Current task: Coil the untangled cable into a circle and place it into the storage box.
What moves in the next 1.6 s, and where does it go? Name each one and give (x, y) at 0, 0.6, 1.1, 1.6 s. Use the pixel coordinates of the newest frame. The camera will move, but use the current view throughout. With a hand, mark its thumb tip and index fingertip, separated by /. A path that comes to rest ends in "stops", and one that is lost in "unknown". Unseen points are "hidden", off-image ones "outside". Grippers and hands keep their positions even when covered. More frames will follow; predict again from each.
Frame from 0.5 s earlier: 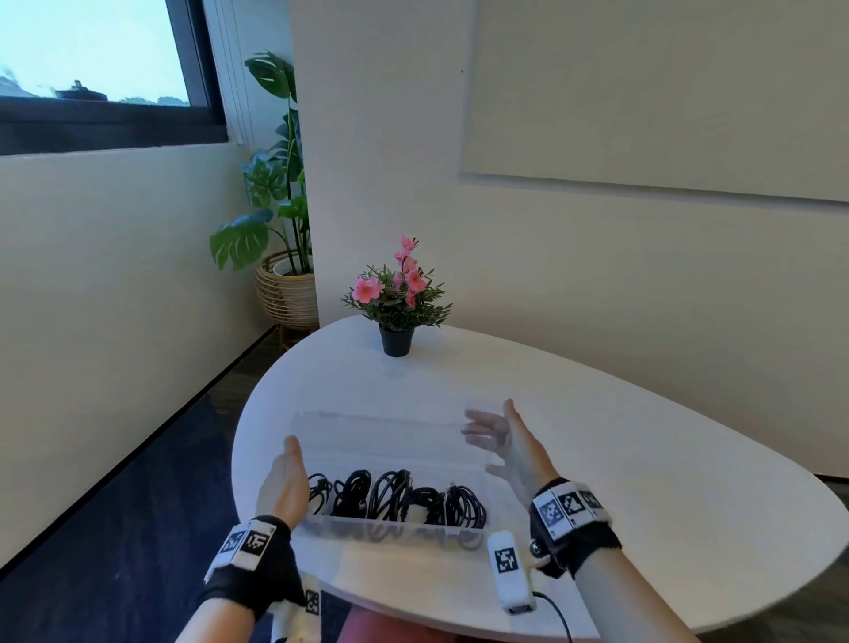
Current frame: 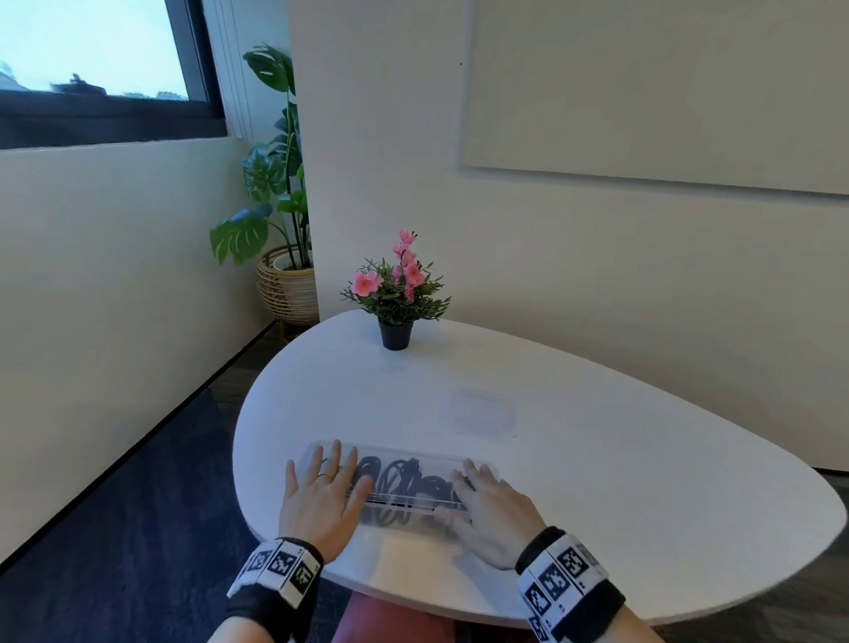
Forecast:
left hand: (374, 478)/(354, 438) (365, 507)/(372, 456) (351, 505)/(373, 458) (367, 527)/(365, 463)
right hand: (440, 511)/(445, 467) (469, 512)/(450, 473) (456, 536)/(451, 475) (463, 530)/(463, 465)

